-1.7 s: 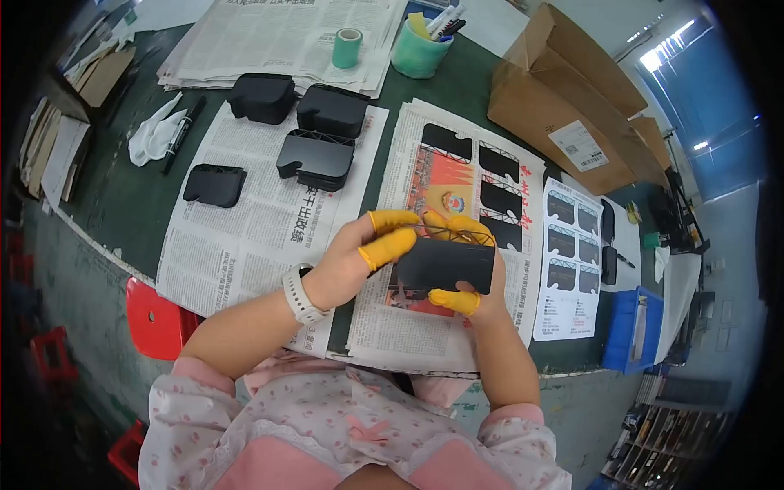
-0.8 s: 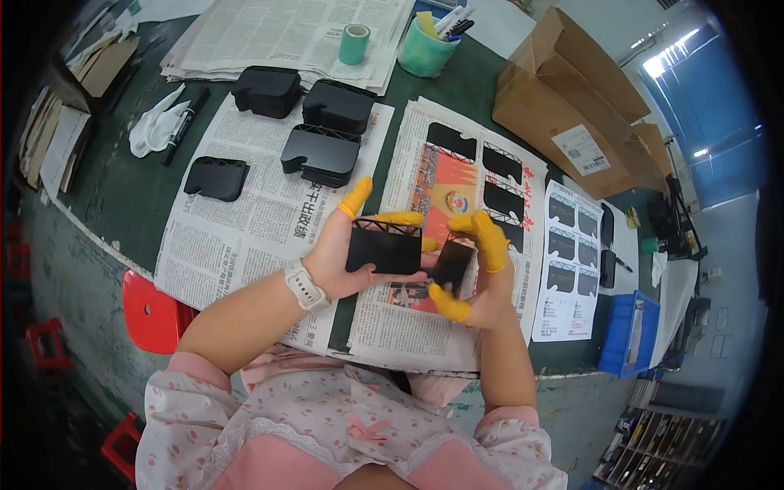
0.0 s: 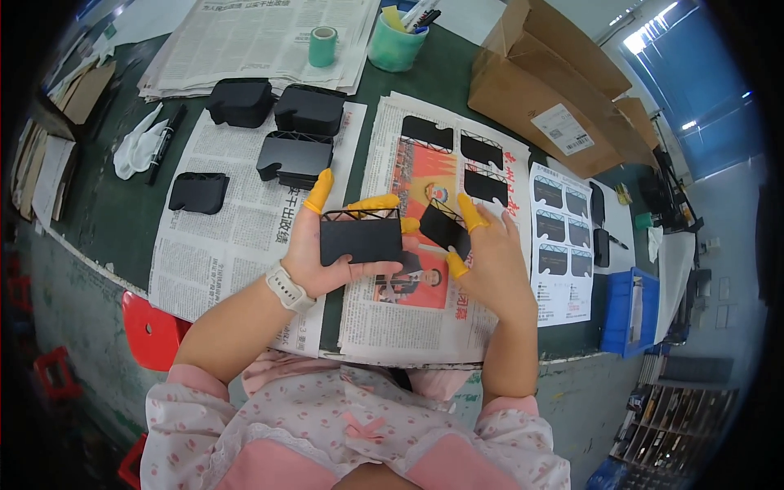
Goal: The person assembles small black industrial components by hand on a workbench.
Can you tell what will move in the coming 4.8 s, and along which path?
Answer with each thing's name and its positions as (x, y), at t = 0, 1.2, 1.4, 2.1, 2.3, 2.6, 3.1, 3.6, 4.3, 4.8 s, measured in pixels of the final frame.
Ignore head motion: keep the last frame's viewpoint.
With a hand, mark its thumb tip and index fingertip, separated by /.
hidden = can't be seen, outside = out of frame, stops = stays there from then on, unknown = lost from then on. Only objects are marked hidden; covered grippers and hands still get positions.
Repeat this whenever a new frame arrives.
black notched plate with lattice edge: (360, 238) (370, 258) (367, 257) (368, 250) (367, 254) (379, 254) (356, 254) (362, 253) (352, 247) (349, 243)
black notched plate with lattice edge: (443, 228) (380, 261) (371, 261) (367, 254) (368, 259) (391, 258) (602, 247) stops
black notched plate with lattice edge: (485, 186) (485, 186) (485, 186) (485, 186) (485, 186) (485, 186) (485, 186) (485, 186) (436, 203) (438, 201)
left hand: (313, 167)/(387, 193) (342, 182)/(405, 213) (336, 182)/(405, 210) (332, 180)/(398, 205) (328, 175)/(395, 205) (336, 178)/(403, 210) (328, 190)/(386, 212) (331, 180)/(393, 211) (323, 182)/(383, 209) (321, 182)/(376, 203)
right hand: (450, 246)/(466, 216) (400, 281)/(401, 229) (384, 291)/(385, 235) (369, 317)/(362, 279) (372, 286)/(387, 218) (388, 283)/(410, 223) (597, 244)/(617, 252) (543, 201)/(562, 189) (438, 217)/(457, 178) (444, 220)/(465, 175)

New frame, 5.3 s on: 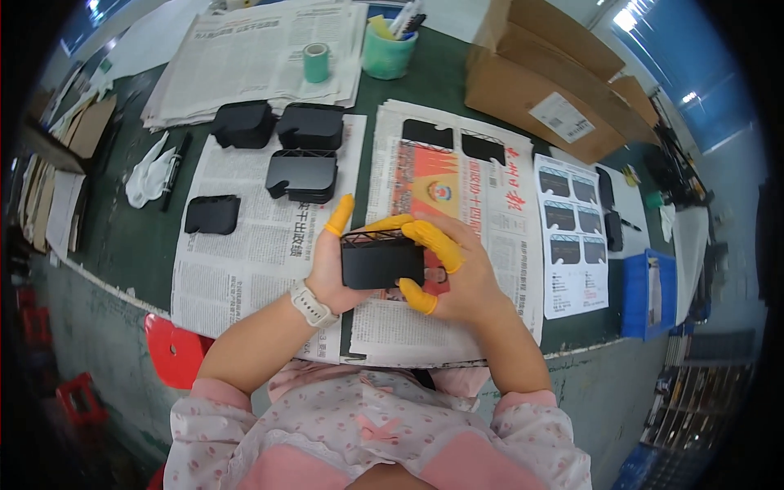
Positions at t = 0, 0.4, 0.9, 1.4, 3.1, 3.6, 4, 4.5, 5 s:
black notched plate with lattice edge: (377, 256) hidden hidden hidden hidden hidden hidden hidden (372, 240)
left hand: (333, 188)/(399, 203) (337, 188)/(407, 207) (335, 187)/(405, 206) (324, 181)/(395, 198) (354, 209)/(398, 203) (354, 213)/(398, 206) (355, 213)/(398, 204) (354, 211)/(396, 202) (349, 202)/(391, 191)
right hand: (399, 276)/(402, 220) (393, 281)/(402, 219) (392, 292)/(403, 223) (395, 290)/(416, 213) (410, 241)/(415, 208) (414, 242)/(411, 212) (409, 244)/(408, 213) (415, 240)/(414, 205) (406, 239)/(414, 244)

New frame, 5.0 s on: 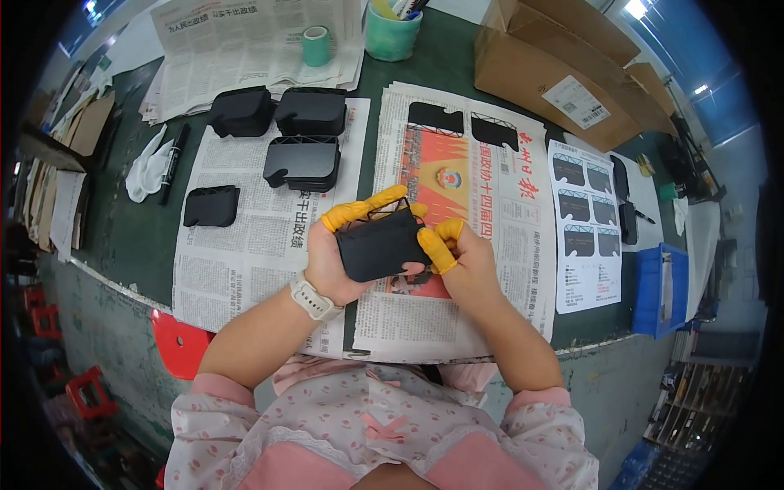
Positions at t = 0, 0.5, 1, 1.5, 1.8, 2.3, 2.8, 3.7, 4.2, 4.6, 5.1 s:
black notched plate with lattice edge: (376, 233) (373, 229) (360, 239) (383, 273) (385, 276) (386, 280) (387, 284) (385, 281) (380, 274) stops
black notched plate with lattice edge: (382, 246) (386, 250) (408, 238) (425, 224) (421, 228) (424, 234) (424, 241) (422, 233) (416, 220) (414, 221) (419, 229)
left hand: (351, 193)/(396, 180) (344, 182)/(396, 176) (339, 171)/(387, 183) (390, 221)/(415, 230) (388, 228)/(410, 242) (391, 237)/(417, 240) (392, 236)/(419, 246) (386, 231)/(418, 238) (378, 221)/(413, 226) (369, 224)/(412, 232) (373, 227)/(410, 231)
right hand: (413, 231)/(422, 236) (419, 229)/(423, 234) (440, 218)/(439, 221) (462, 207)/(454, 212) (453, 208)/(450, 204) (455, 212)/(454, 199) (455, 211)/(451, 205) (463, 214)/(464, 212) (535, 188)/(466, 190) (548, 198)/(465, 195) (432, 265)/(444, 211)

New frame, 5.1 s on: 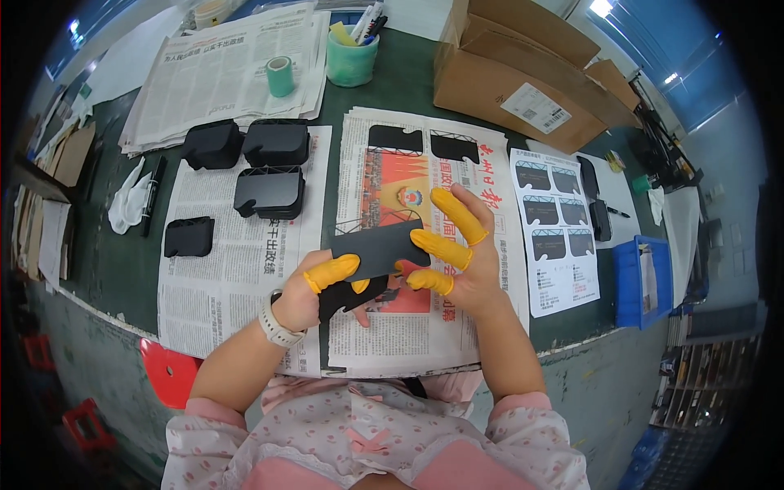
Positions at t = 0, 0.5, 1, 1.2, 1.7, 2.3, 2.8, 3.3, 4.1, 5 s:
black notched plate with lattice edge: (344, 296) (348, 299) (347, 298) (347, 298) (347, 297) (347, 296) (345, 297) (358, 308) (360, 281) (352, 273)
black notched plate with lattice edge: (380, 247) (383, 249) (381, 250) (382, 251) (381, 250) (381, 249) (382, 248) (398, 259) (363, 282) (353, 274)
right hand: (395, 281)/(401, 229) (399, 270)/(408, 232) (397, 266)/(399, 226) (400, 282)/(408, 233) (398, 277)/(411, 240) (400, 278)/(412, 240) (399, 281)/(432, 213) (378, 293)/(377, 226) (375, 300)/(375, 226) (448, 201)/(464, 186)

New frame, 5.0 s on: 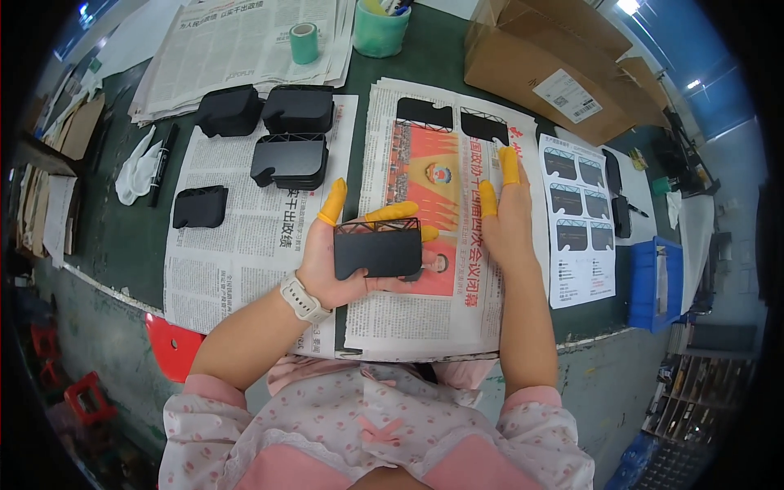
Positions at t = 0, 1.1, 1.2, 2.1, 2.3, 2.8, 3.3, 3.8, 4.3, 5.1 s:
black notched plate with lattice edge: (377, 250) (387, 252) (385, 252) (380, 255) (377, 263) (374, 266) (376, 238) (354, 218) (351, 204) (366, 217)
black notched plate with lattice edge: (379, 251) (387, 254) (385, 254) (381, 255) (377, 263) (374, 266) (376, 239) (354, 218) (352, 205) (366, 219)
black notched plate with lattice edge: (484, 126) (486, 129) (478, 143) (413, 230) (393, 234) (390, 240) (440, 214) (371, 225) (351, 228) (360, 241)
left hand: (325, 173)/(409, 198) (353, 178)/(410, 207) (350, 180)/(406, 207) (352, 179)/(415, 208) (344, 178)/(412, 201) (343, 176)/(412, 203) (329, 168)/(400, 195) (308, 170)/(369, 171) (298, 152)/(377, 157) (316, 160)/(393, 172)
right hand: (478, 181)/(494, 167) (472, 143)/(491, 127) (466, 143)/(489, 117) (412, 180)/(402, 171) (386, 186)/(376, 182) (384, 199)/(375, 179) (462, 165)/(439, 156) (409, 235)/(402, 223) (391, 242)/(395, 227) (375, 272)/(401, 175)

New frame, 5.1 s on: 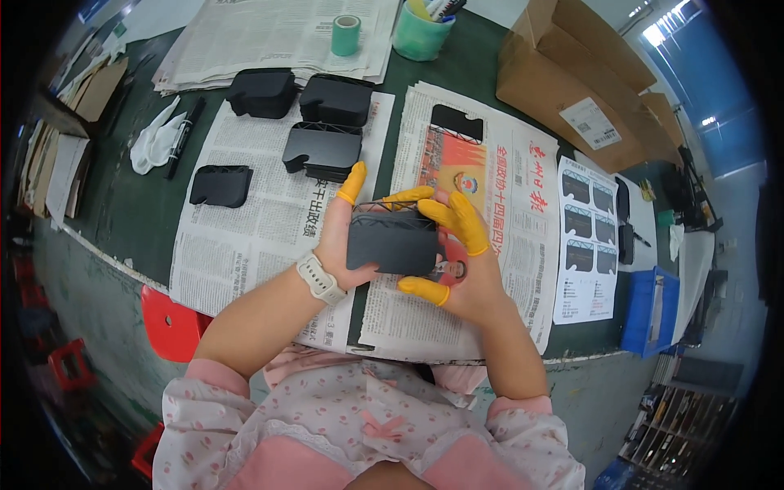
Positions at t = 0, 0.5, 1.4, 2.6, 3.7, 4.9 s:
black notched plate with lattice edge: (392, 220) (393, 230) (386, 231) (407, 250) (221, 173) (227, 182)
black notched plate with lattice edge: (392, 222) (393, 231) (386, 232) (407, 251) (221, 173) (227, 182)
black notched plate with lattice edge: (392, 244) (393, 251) (489, 231) (408, 252) (220, 172) (227, 180)
left hand: (349, 157)/(424, 180) (356, 167)/(421, 194) (341, 158)/(411, 182) (371, 175)/(430, 212) (438, 213)/(461, 208) (407, 182)/(445, 221)
right hand: (395, 275)/(436, 185) (397, 280)/(419, 208) (484, 261)/(484, 193) (417, 279)/(438, 196) (217, 194)/(216, 137) (461, 111)/(461, 80)

